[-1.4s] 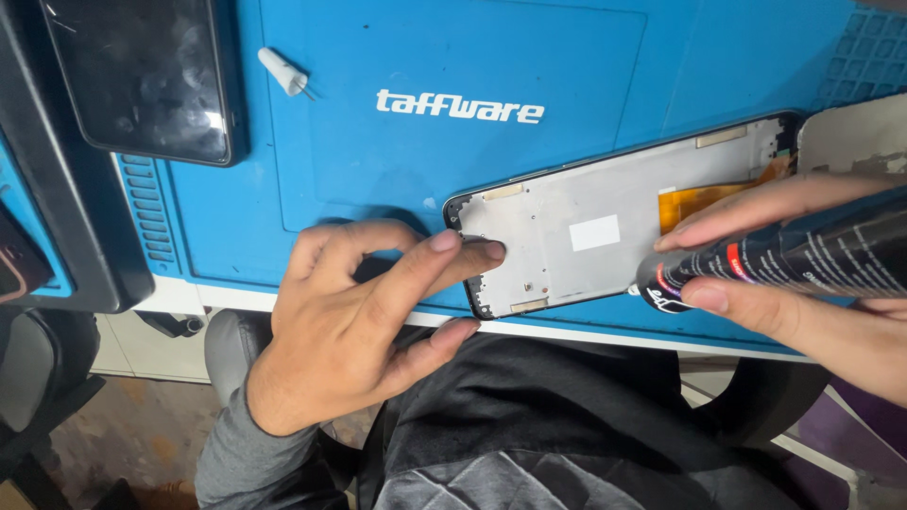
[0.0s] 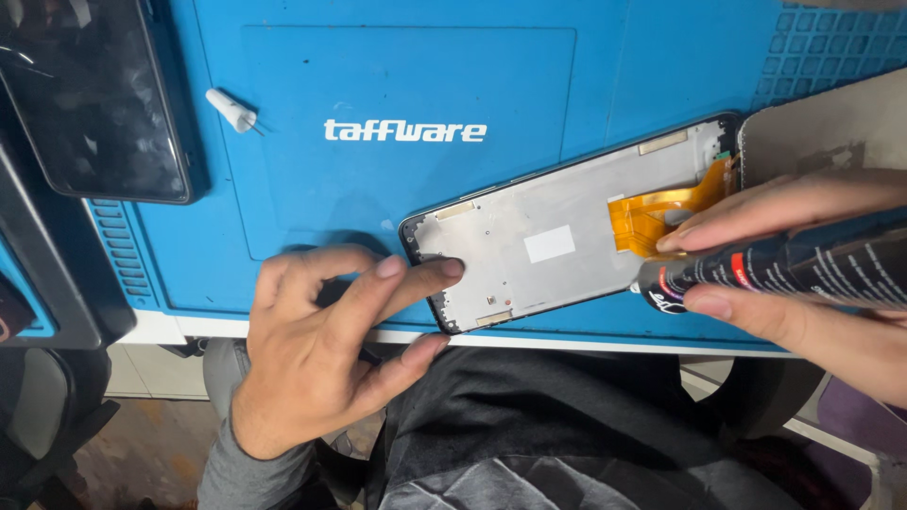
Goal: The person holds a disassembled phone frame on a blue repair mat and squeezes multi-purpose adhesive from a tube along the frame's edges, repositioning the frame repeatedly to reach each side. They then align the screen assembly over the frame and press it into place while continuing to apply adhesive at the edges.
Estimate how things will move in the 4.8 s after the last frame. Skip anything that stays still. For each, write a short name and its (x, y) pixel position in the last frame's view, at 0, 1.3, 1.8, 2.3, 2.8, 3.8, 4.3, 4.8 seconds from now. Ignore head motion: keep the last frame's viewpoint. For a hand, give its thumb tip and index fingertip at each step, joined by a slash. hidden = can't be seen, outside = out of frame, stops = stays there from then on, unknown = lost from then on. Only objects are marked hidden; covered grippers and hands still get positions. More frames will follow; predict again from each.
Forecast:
black adhesive tube: (801, 269) (767, 454) outside outside (250, 462) stops
phone frame with orange flex cable: (574, 227) (572, 262) stops
left hand: (447, 328)/(394, 241) (505, 476)/(493, 384) (522, 492)/(520, 417) (419, 505)/(417, 425) (172, 447)/(189, 379) (171, 449)/(192, 377) (170, 445)/(196, 378) (167, 442)/(198, 377)
right hand: (701, 299)/(693, 242) (708, 460)/(714, 400) (577, 499)/(597, 506) (545, 459)/(529, 475) (506, 408)/(486, 345) (520, 396)/(500, 335) (542, 391)/(527, 332) (573, 381)/(561, 324)

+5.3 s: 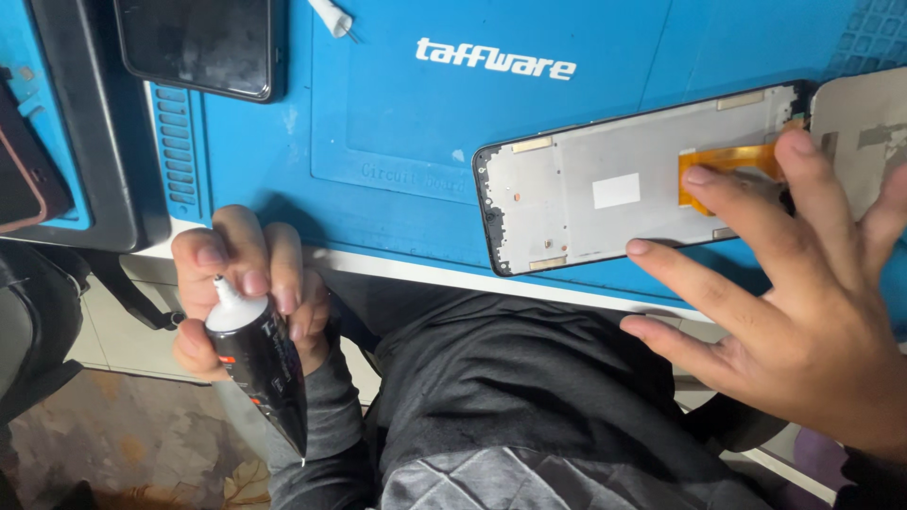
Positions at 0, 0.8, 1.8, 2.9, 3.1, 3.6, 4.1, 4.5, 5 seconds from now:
black adhesive tube: (262, 368) (259, 369) (326, 343) (424, 191) (425, 168) (418, 360) (658, 441) outside (856, 283)
phone frame with orange flex cable: (641, 180) (641, 180) (641, 180) (615, 173) stops
phone screen panel with gray backing: (867, 130) (867, 130) (867, 130) (856, 199) (845, 215) (875, 157) stops
left hand: (178, 334)/(218, 269) (172, 331)/(209, 270) (388, 335)/(314, 261) (480, 241)/(443, 131) (475, 223)/(453, 104) (481, 382)/(380, 283) (634, 468)/(589, 340) (554, 313)/(496, 299) (466, 241)/(403, 202)
right hand: (636, 328)/(647, 256) (677, 319)/(696, 248) (848, 257)/outside (812, 248)/(874, 89) (791, 259)/(855, 121) (772, 348)/(835, 247) (664, 480)/outside (815, 337)/(854, 216) (766, 306)/(773, 213)

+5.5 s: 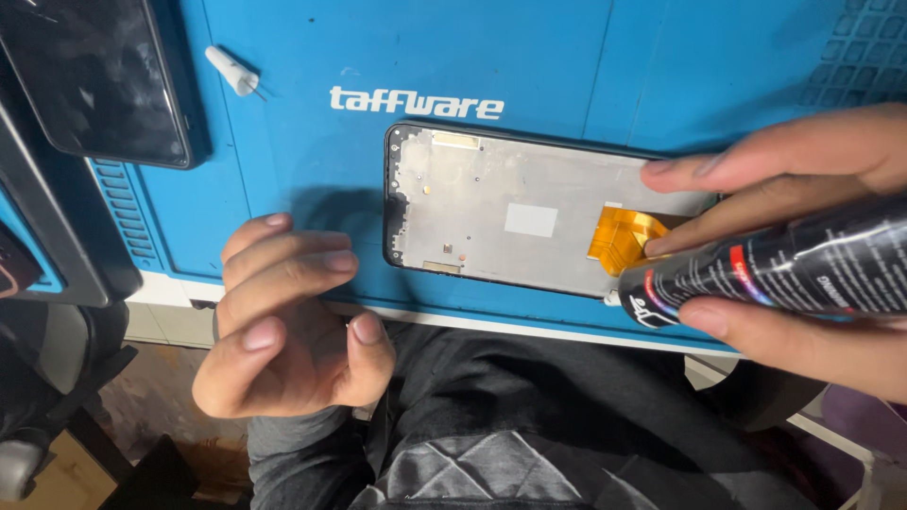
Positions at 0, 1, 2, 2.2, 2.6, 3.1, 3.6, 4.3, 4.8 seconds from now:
black adhesive tube: (787, 269) (782, 298) (783, 305) (784, 310) (788, 303) (798, 310) (802, 308) (791, 306) (796, 320)
left hand: (369, 303)/(257, 323) (368, 306)/(254, 320) (364, 306)/(251, 324) (360, 305)/(248, 322) (360, 304)/(247, 320) (356, 306)/(245, 320) stops
right hand: (695, 297)/(703, 160) (684, 316)/(688, 215) (693, 319)/(693, 232) (696, 324)/(694, 238) (698, 318)/(707, 226) (713, 326)/(718, 236) (715, 317)/(722, 229) (697, 328)/(707, 237) (713, 325)/(719, 247)

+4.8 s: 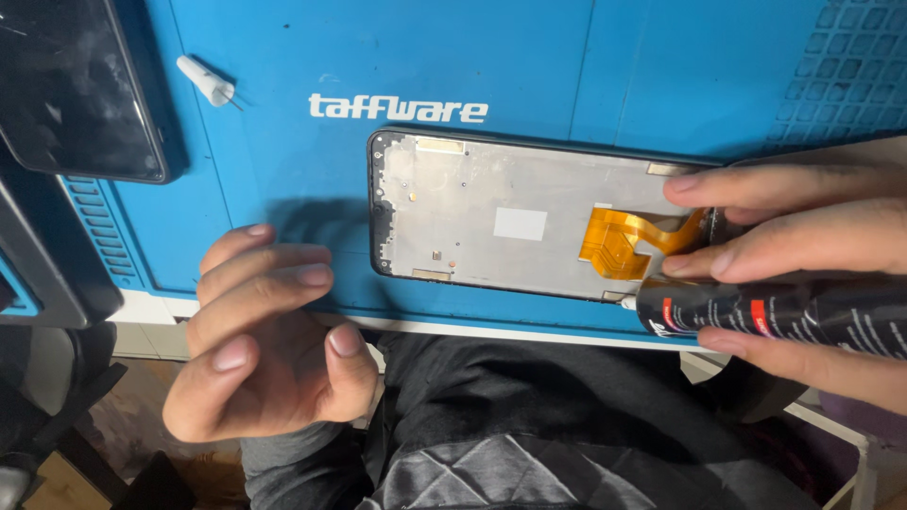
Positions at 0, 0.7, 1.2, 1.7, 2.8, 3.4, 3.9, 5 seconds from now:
black adhesive tube: (796, 313) (807, 312) (803, 314) (805, 314) (817, 314) (813, 314) (816, 316) (764, 464)
left hand: (342, 319)/(227, 341) (335, 318)/(217, 346) (337, 316)/(215, 345) (334, 316)/(216, 342) (329, 313)/(215, 336) (329, 313)/(214, 336) (325, 314)/(212, 337) (539, 431)/(552, 373)
right hand: (713, 321)/(716, 242) (723, 323)/(727, 237) (720, 326)/(721, 240) (721, 332)/(726, 243) (728, 332)/(739, 242) (725, 333)/(732, 245) (743, 334)/(751, 249) (679, 433)/(746, 416)

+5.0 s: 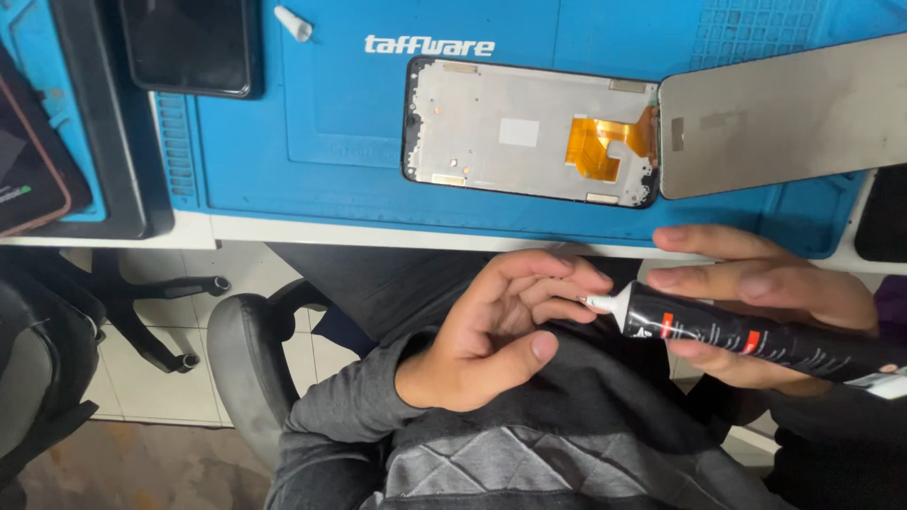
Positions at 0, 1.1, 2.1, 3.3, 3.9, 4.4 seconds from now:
black adhesive tube: (758, 340) (275, 338) (279, 335) (281, 334) (289, 310) (328, 189)
left hand: (542, 345)/(553, 277) (195, 299)/(179, 237) (197, 300)/(183, 236) (201, 299)/(183, 234) (213, 272)/(210, 218) (387, 239)/(326, 138)
right hand: (678, 349)/(732, 278) (588, 317)/(596, 218) (608, 311)/(625, 229) (586, 321)/(600, 223) (646, 308)/(684, 217) (789, 173)/(807, 40)

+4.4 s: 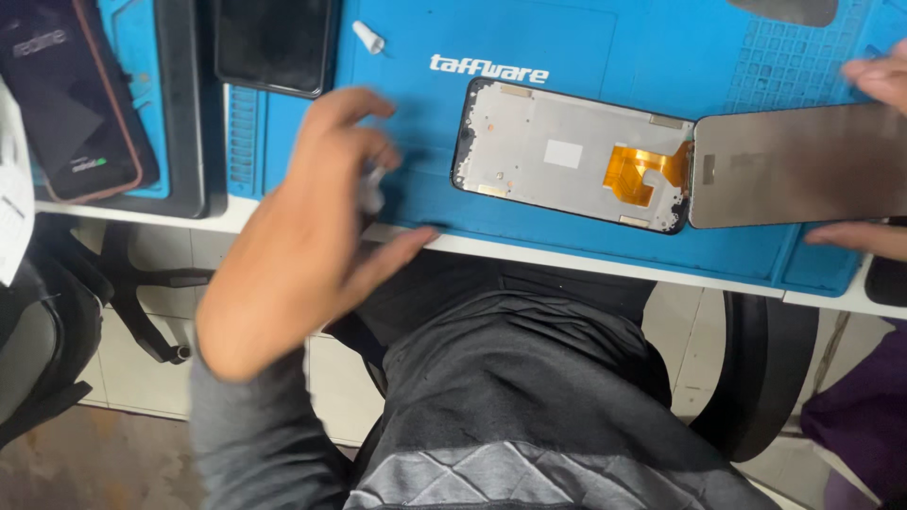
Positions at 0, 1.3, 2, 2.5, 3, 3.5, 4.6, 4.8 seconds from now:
black adhesive tube: (371, 194) (577, 341) (663, 22) (649, 54) (655, 70) (666, 74) (652, 52) (649, 57)
phone frame with orange flex cable: (574, 156) (574, 156) (581, 117) (582, 117) (583, 121) (585, 124) (590, 129) (590, 130)
left hand: (419, 247)/(379, 147) (561, 309)/(523, 224) (505, 199)/(470, 134) (509, 202)/(468, 118) (501, 183)/(492, 132) stops
right hand: (798, 223)/(823, 102) (599, 299)/(573, 381) (604, 87)/(574, 3) (594, 106)/(562, 38) (596, 125)/(566, 60) (598, 133)/(564, 90) (596, 109)/(566, 32) (596, 117)/(564, 38)

